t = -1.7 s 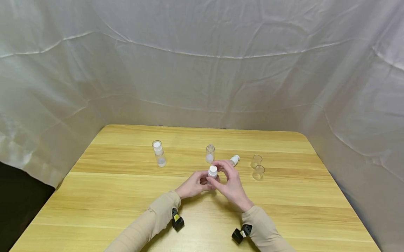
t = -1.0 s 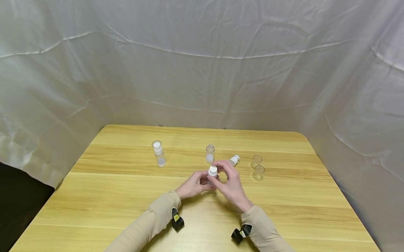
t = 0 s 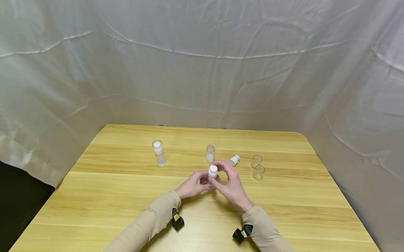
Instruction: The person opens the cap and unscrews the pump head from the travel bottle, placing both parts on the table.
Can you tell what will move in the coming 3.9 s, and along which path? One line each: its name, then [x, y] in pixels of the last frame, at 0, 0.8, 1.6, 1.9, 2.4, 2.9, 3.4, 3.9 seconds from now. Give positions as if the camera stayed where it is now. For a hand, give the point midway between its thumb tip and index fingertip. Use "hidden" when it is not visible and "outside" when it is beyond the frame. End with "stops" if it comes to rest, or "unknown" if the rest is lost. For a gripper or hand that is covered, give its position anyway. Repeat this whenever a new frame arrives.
white pump head: [213, 172] [213, 172] [213, 171] [213, 171] [213, 171] [214, 170] [218, 166] [221, 166]
right hand: [212, 172] [212, 172] [210, 171] [211, 171] [210, 171] [212, 171] [219, 166] [223, 166]

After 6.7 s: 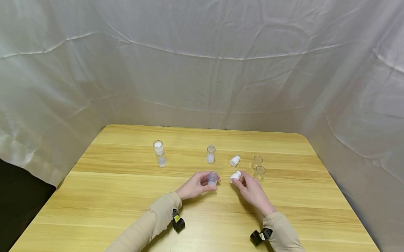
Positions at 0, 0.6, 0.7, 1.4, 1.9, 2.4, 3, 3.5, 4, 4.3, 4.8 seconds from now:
white pump head: [235, 176] [236, 177] [236, 177] [238, 178] [238, 176] [238, 171] stops
right hand: [236, 179] [235, 180] [235, 181] [238, 181] [239, 180] [238, 174] [238, 170] [238, 171] [238, 171] [240, 166] [233, 172]

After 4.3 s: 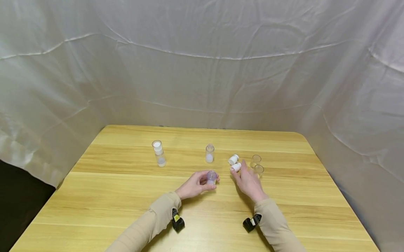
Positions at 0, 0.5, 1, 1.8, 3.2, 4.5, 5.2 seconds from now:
clear travel bottle body: [211, 178] [211, 178] [212, 178] [211, 178] [209, 164] stops
left hand: [219, 181] [218, 181] [219, 181] [219, 181] [207, 164] [163, 151] [166, 154]
right hand: [238, 165] [232, 171] [228, 172] [221, 174] [222, 177] stops

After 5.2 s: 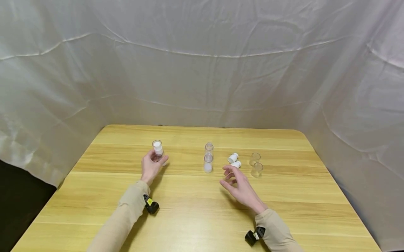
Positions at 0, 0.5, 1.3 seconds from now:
clear travel bottle with white pump: [158, 153] [182, 165] [208, 178]
clear plastic cap: [157, 146] [182, 158] [208, 172]
left hand: [166, 153] [189, 167] [214, 183]
right hand: [223, 175] [222, 174] [214, 174]

